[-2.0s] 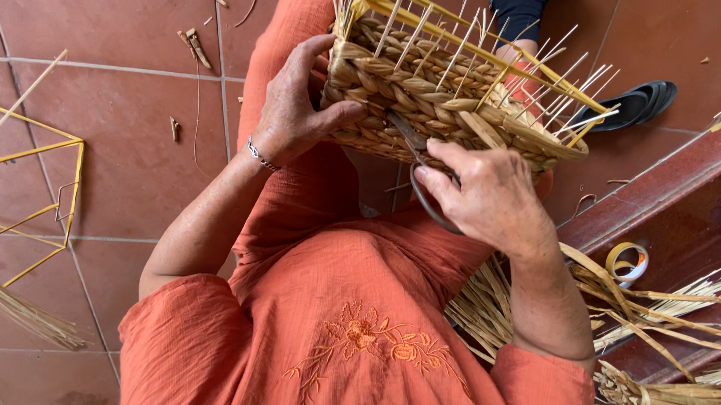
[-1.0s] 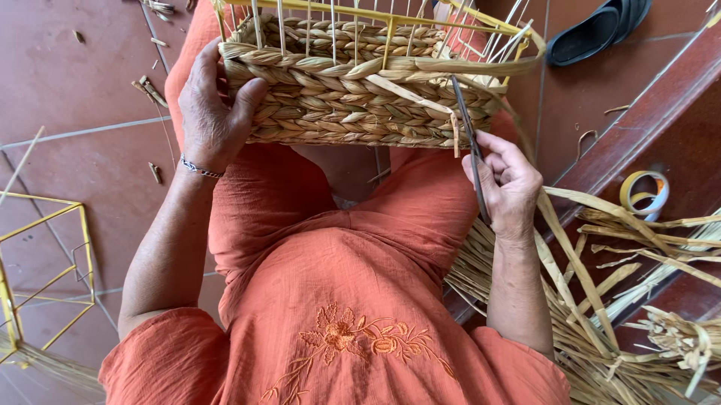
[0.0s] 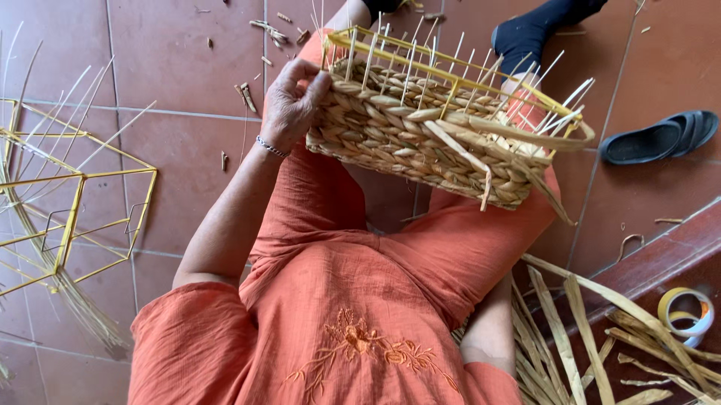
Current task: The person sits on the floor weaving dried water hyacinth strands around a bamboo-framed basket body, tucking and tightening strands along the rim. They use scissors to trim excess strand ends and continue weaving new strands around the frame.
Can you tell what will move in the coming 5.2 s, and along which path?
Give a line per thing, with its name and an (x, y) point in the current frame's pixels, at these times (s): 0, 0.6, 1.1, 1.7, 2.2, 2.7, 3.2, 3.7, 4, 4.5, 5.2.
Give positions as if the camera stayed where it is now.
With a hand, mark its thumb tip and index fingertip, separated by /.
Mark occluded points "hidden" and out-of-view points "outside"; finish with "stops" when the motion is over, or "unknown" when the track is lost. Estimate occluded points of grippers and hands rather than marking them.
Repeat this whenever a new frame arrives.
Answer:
woven basket with yellow frame: (428, 129) (435, 126) (431, 127) (429, 128) (437, 135) (420, 127) (427, 111) (415, 93) (428, 91) (431, 91) (436, 112)
left hand: (326, 78)/(322, 76) (344, 99)/(363, 83) (344, 116)/(368, 100) (376, 122)/(398, 108) (413, 136)/(444, 125) (444, 154)/(453, 140) (463, 114)/(455, 90) (475, 124)/(495, 92) (475, 103)/(482, 93) (478, 97)/(479, 76) (448, 95)/(463, 66)
right hand: (510, 216)/(516, 211) (599, 201)/(606, 194) (481, 143)/(482, 130) (486, 157)/(488, 148) (481, 183)/(487, 165) (482, 129)/(484, 113) (472, 149)/(479, 133) (459, 115)/(463, 111) (493, 96)/(502, 90) (490, 113)/(506, 117) (559, 160)/(571, 171)

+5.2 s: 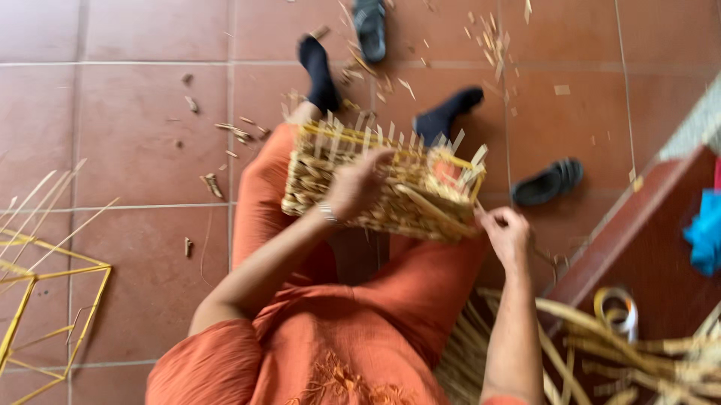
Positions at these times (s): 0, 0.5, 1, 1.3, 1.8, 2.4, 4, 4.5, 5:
woven basket with yellow frame: (381, 182) (376, 193) (385, 208) (386, 200) (383, 201) (366, 214) stops
long dried water hyacinth strand: hidden hidden hidden hidden hidden hidden (475, 385) (448, 373) (421, 299)
left hand: (387, 168)/(394, 147) (295, 168)/(287, 151) (307, 195)/(294, 173) (375, 196)/(386, 184) (395, 189)/(385, 191) (359, 210)/(356, 203) (437, 350)/(444, 349) (391, 320)/(399, 318) (341, 266)/(350, 258)
right hand: (477, 208)/(488, 215) (485, 203)/(490, 217) (495, 199)/(494, 213) (496, 193)/(496, 204) (487, 190)/(492, 203) (520, 299)/(528, 304) (509, 401)/(520, 404) outside outside

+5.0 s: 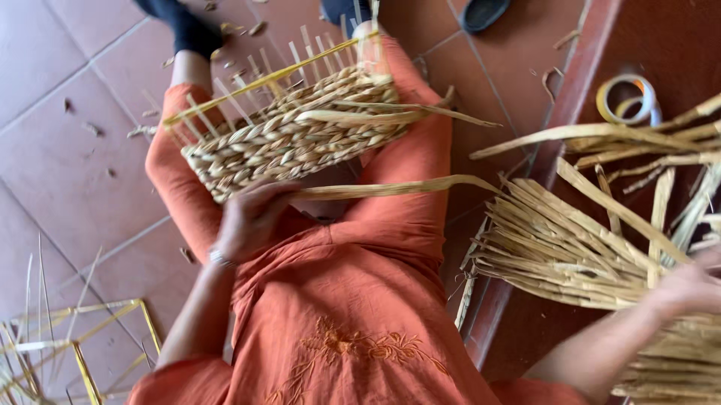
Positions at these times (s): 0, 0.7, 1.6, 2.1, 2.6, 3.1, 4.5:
long dried water hyacinth strand: (389, 188) (457, 64) (418, 67) (367, 107) (403, 105) (411, 32) (348, 89)
left hand: (288, 198)/(292, 187) (307, 105)/(297, 89) (314, 107)/(308, 103) (322, 110)/(326, 96) (342, 113)/(336, 106) (333, 96)/(324, 86) (329, 117)/(328, 106)
right hand: (657, 208)/(682, 200) (358, 88)/(371, 79) (323, 106)/(338, 97) (369, 118)/(373, 107) (409, 112)/(425, 102) (384, 115)/(398, 101) (344, 92)/(358, 72)

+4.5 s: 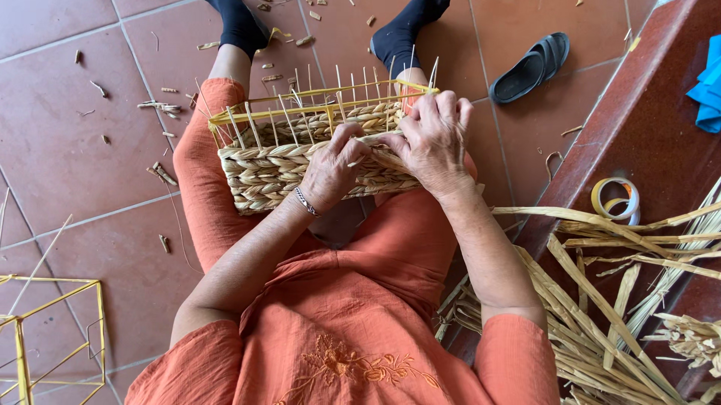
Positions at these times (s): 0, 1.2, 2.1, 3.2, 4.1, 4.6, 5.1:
long dried water hyacinth strand: (389, 138) (408, 170) (419, 186) (459, 140) (418, 184) (426, 152) (409, 157)
left hand: (363, 157)/(367, 149) (389, 124)/(377, 129) (363, 146)/(383, 133) (379, 169)/(390, 143) (378, 143)/(375, 139) (381, 135)/(377, 109) (381, 136)/(375, 124)
right hand: (384, 140)/(403, 127) (426, 158)/(433, 157) (394, 201)/(401, 200) (404, 139)/(404, 142) (393, 146)/(416, 141) (440, 163)/(460, 153) (425, 167)/(433, 161)

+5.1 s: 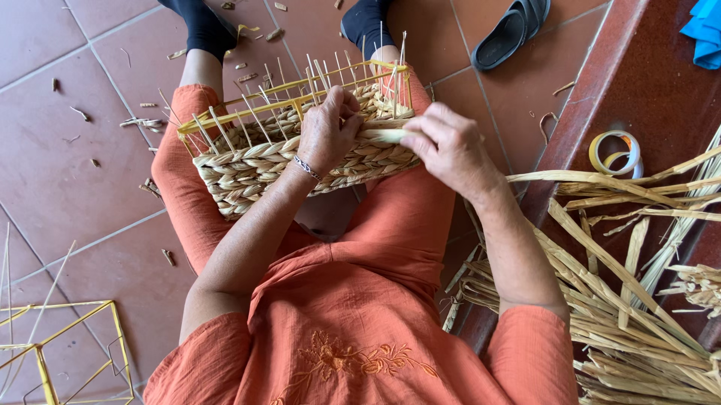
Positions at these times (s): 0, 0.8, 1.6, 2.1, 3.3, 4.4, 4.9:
long dried water hyacinth strand: (389, 135) (406, 105) (443, 110) (407, 110) (439, 125) (421, 71) (411, 104)
left hand: (359, 118)/(350, 106) (380, 120)/(372, 113) (379, 114)/(375, 106) (378, 126)/(375, 118) (371, 116)/(373, 98) (374, 109)/(369, 98) (389, 123)/(391, 109)
right hand: (404, 142)/(411, 135) (423, 102)/(429, 95) (388, 135)/(382, 130) (386, 113)/(405, 99) (477, 145)/(487, 145) (394, 93)/(402, 93) (418, 102)/(421, 86)

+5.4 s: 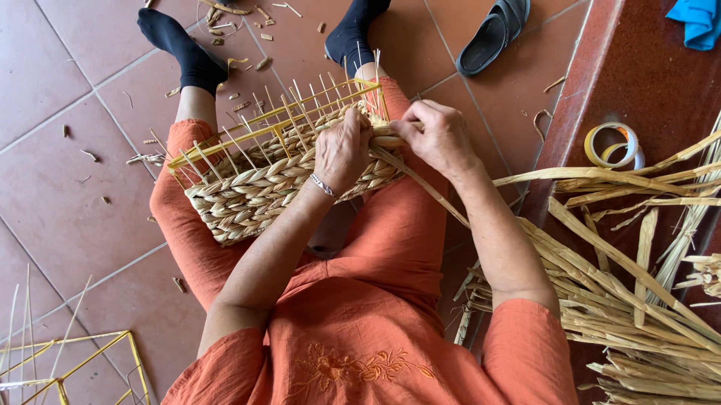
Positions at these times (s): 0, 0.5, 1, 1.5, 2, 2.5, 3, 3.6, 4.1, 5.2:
woven basket with yellow frame: (287, 166) (287, 164) (286, 165) (287, 165) (283, 158) (282, 141) (287, 141) (291, 141) (292, 157) (284, 163)
long dried water hyacinth strand: (392, 133) (406, 121) (427, 95) (406, 69) (318, 47) (311, 45) (311, 43) (391, 73) (423, 115) (397, 108)
left hand: (370, 126)/(362, 122) (376, 128)/(384, 113) (391, 122)/(384, 120) (377, 96)/(371, 92) (396, 117)/(393, 116) (393, 119)/(392, 110) (188, 136)/(154, 118) (189, 127)/(149, 114) (195, 149)/(161, 137) (373, 114)/(379, 124)
right hand: (391, 125)/(408, 121) (406, 165)/(412, 135) (433, 102)/(432, 98) (384, 106)/(384, 99) (371, 85)/(374, 70) (371, 58)/(375, 47) (391, 64)/(391, 45) (431, 55)/(409, 58) (484, 76)/(464, 83) (402, 93)/(406, 91)

